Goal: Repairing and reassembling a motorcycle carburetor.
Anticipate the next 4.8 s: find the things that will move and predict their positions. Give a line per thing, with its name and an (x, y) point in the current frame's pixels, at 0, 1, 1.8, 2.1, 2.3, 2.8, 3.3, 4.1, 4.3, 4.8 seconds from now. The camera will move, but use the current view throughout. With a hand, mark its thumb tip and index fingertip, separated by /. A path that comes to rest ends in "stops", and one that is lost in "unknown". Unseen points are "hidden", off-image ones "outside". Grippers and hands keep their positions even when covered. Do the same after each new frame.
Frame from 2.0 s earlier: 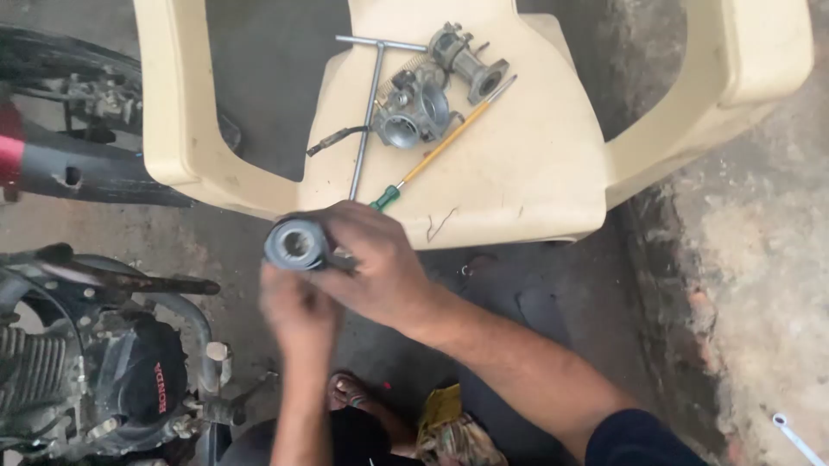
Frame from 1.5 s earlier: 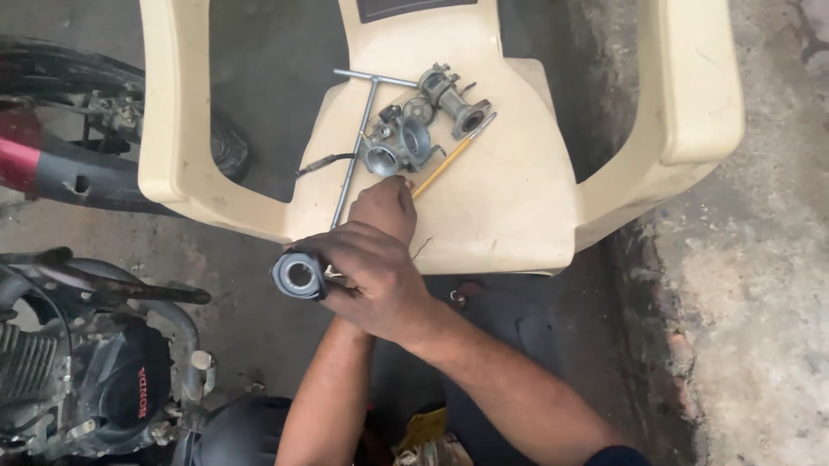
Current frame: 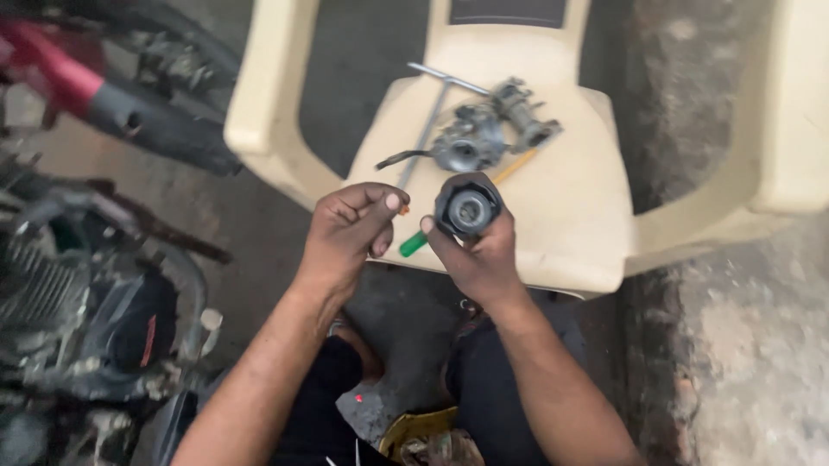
black carburetor diaphragm slide: (468, 210) (411, 269) (414, 233) (406, 244) (399, 249) (399, 245) (442, 252) (568, 173) (535, 175) (508, 184)
small orange needle retainer: (404, 208) (366, 252) (366, 255) (375, 255) (372, 250) (370, 258) (396, 243) (526, 140) (498, 147) (473, 166)
yellow screwdriver with green handle: (503, 175) (503, 175) (503, 175) (503, 175) (503, 175) (503, 175) (503, 175) (386, 262) (368, 311) (378, 322)
left hand: (394, 196)/(404, 202) (350, 248)/(360, 246) (357, 264)/(356, 247) (371, 264)/(362, 253) (369, 262)/(359, 250) (367, 268)/(359, 257) (382, 247)/(393, 239) (351, 338)/(352, 329) (332, 389)/(330, 357) (340, 391)/(333, 355)
right hand: (424, 222)/(441, 199) (370, 258)/(368, 239) (401, 242)/(392, 206) (394, 257)/(395, 227) (394, 259)/(388, 231) (386, 259)/(384, 222) (395, 260)/(387, 229) (530, 151)/(529, 130) (507, 155)/(498, 135) (482, 173)/(472, 158)

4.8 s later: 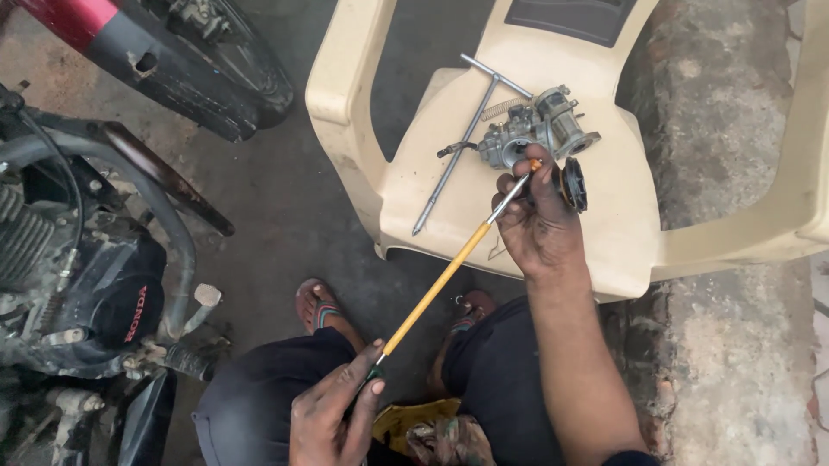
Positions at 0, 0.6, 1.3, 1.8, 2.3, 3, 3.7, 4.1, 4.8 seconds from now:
black carburetor diaphragm slide: (569, 185) (564, 200) (600, 297) (619, 350) (597, 299) (680, 325) (676, 325) (659, 317) (522, 268)
small orange needle retainer: (535, 164) (518, 192) (510, 293) (512, 342) (547, 328) (645, 331) (678, 298) hidden hidden
yellow screwdriver with green handle: (417, 312) (408, 326) (408, 368) (405, 389) (394, 414) (403, 427) (420, 412) (427, 408) (422, 427)
left hand: (376, 381)/(374, 344) (382, 374)/(381, 342) (394, 390)/(392, 372) (393, 406)/(396, 379) (371, 426)/(376, 399) (361, 448)/(366, 408) (368, 452)/(373, 397) (369, 456)/(379, 391) outside
right hand: (546, 171)/(532, 156) (523, 202)/(519, 184) (512, 322)/(502, 281) (515, 376)/(503, 309) (514, 308)/(538, 255) (632, 321)/(649, 301) (646, 310)/(668, 296) (641, 299)/(649, 287) (518, 285)/(499, 270)

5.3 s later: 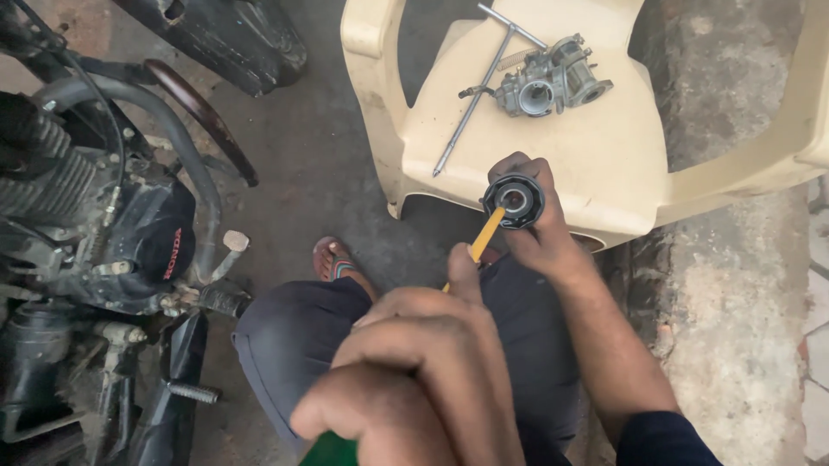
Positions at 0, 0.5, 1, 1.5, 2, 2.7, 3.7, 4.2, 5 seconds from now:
black carburetor diaphragm slide: (514, 201) (492, 210) (485, 206) (486, 176) (487, 175) (481, 179) (482, 180) (490, 175) (484, 180)
yellow screwdriver with green handle: (479, 243) (477, 243) (445, 274) (484, 239) (491, 254) (519, 217) (419, 301) (434, 290) (481, 256)
left hand: (389, 302)/(398, 257) (434, 301)/(433, 311) (376, 344)/(358, 322) (447, 314)/(452, 267) (472, 326)/(473, 300) (494, 284)/(508, 272) (373, 355)/(377, 354) unknown
right hand: (503, 217)/(507, 188) (485, 229)/(489, 201) (473, 223)/(477, 202) (467, 189)/(482, 164) (461, 186)/(480, 164) (465, 199)/(476, 171) (450, 192)/(473, 172) (463, 207)/(476, 172) (463, 190)/(472, 180)

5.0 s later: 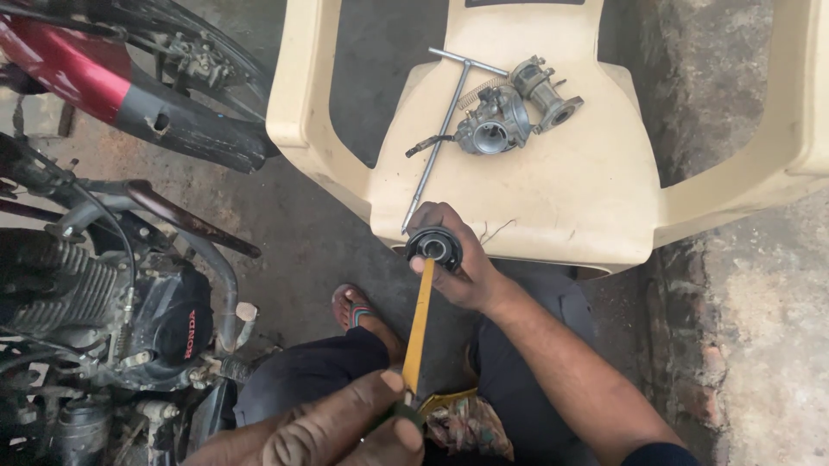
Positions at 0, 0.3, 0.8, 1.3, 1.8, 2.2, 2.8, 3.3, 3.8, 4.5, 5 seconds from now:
black carburetor diaphragm slide: (434, 249) (432, 250) (432, 254) (425, 255) (420, 260) (424, 259) (423, 262) (421, 265) (425, 263) (430, 270) (430, 269)
yellow screwdriver with green handle: (416, 347) (409, 343) (398, 346) (398, 345) (390, 349) (386, 340) (351, 345) (345, 356) (371, 376) (363, 376) (385, 409)
left hand: (380, 447)/(389, 394) (344, 421)/(366, 380) (316, 450)/(364, 399) (296, 427)/(361, 390) (266, 439)/(352, 386) outside/(337, 368) (397, 312)/(292, 256) (399, 294)/(366, 271) (417, 312)/(391, 285) (414, 310)/(386, 299) (427, 332)/(399, 325)
right hand: (411, 266)/(424, 248) (409, 267)/(423, 250) (410, 270)/(422, 250) (395, 271)/(421, 243) (392, 278)/(417, 248) (397, 273)/(418, 247) (395, 278)/(416, 245) (396, 291)/(414, 249) (401, 283)/(418, 249) (402, 289)/(419, 251) (405, 290)/(422, 252)

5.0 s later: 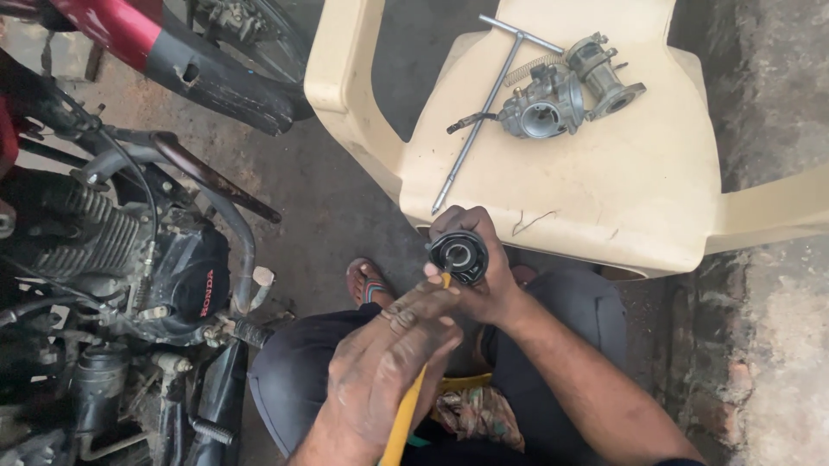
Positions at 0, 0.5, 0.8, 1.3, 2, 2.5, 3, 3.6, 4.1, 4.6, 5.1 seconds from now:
yellow screwdriver with green handle: (408, 404) (394, 405) (404, 409) (393, 352) (389, 393) (399, 395) (422, 410) (408, 415) (417, 419) (414, 385) (409, 357)
left hand: (457, 326)/(432, 317) (450, 337)/(428, 324) (455, 338)/(430, 327) (451, 305)/(419, 267) (449, 320)/(416, 309) (457, 319)/(423, 303) (462, 334)/(443, 323) (464, 331)/(439, 330) (467, 345)/(446, 335) (446, 339)/(450, 306) (434, 332)/(446, 297)
right hand: (430, 275)/(452, 238) (429, 272)/(452, 236) (427, 270)/(453, 236) (431, 285)/(452, 238) (419, 277)/(451, 242) (422, 277)/(453, 240) (422, 277)/(448, 242) (424, 277)/(447, 249) (423, 276)/(447, 250) (431, 294)/(440, 261) (426, 315)/(421, 253)

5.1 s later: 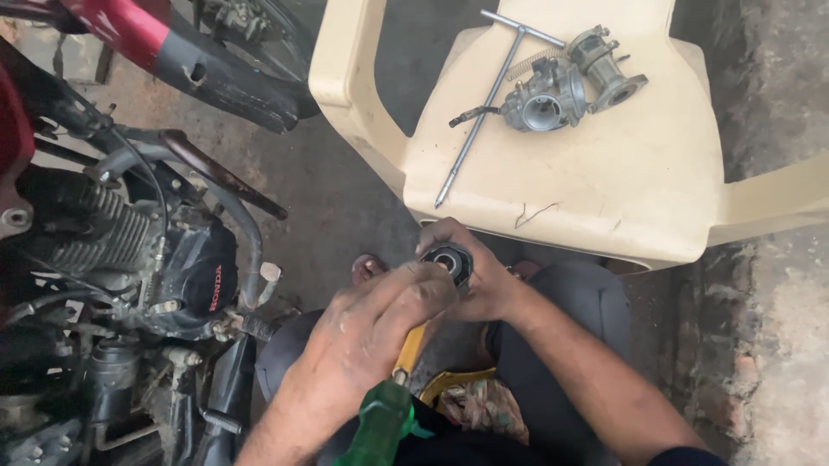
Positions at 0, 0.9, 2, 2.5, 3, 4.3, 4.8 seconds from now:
black carburetor diaphragm slide: (447, 263) (433, 269) (433, 275) (439, 270) (437, 265) (435, 257) (434, 239)
yellow screwdriver with green handle: (409, 353) (351, 332) (407, 346) (384, 353) (363, 359) (346, 377) (402, 258)
left hand: (434, 328)/(446, 294) (383, 370)/(342, 338) (299, 430)/(298, 434) unknown
right hand: (428, 312)/(423, 250) (422, 284)/(415, 273) (409, 300)/(402, 238) (419, 286)/(411, 222) (428, 281)/(411, 215) (435, 282)/(414, 210) (441, 261)/(437, 176)

